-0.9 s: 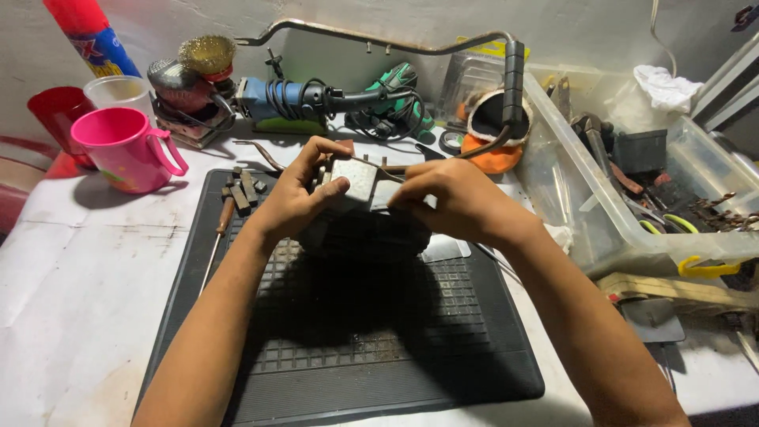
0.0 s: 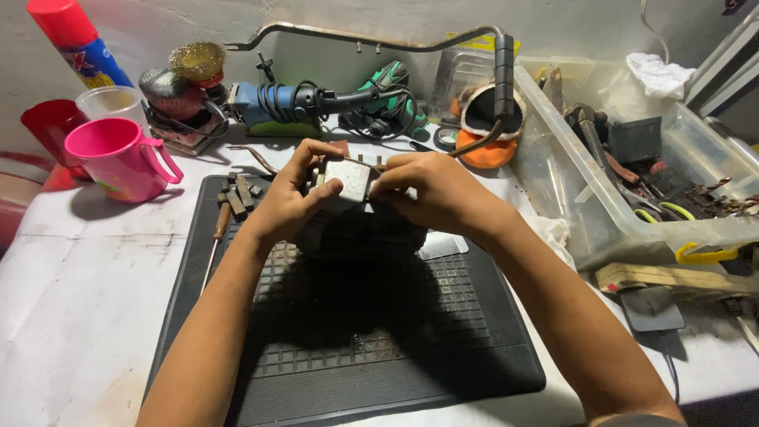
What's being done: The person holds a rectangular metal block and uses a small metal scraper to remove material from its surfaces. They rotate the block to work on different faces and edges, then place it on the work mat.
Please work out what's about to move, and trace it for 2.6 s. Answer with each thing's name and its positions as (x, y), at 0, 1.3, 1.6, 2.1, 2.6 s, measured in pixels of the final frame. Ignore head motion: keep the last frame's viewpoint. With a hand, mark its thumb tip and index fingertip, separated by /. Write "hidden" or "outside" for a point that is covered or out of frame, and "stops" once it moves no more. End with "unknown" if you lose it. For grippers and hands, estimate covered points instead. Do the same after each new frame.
finned metal engine block: (359, 215) (362, 212) (361, 210) (371, 206) (317, 255)
small thin metal scraper: (372, 170) (379, 176) (387, 175) (413, 174) hidden
left hand: (340, 184)/(341, 156) (334, 181)/(335, 155) (339, 178)/(339, 152) (361, 185)/(334, 132) (360, 181)/(329, 197)
right hand: (385, 199)/(374, 199) (393, 183)/(388, 181) (406, 184)/(405, 181) (441, 176)/(434, 170) (388, 259)/(388, 261)

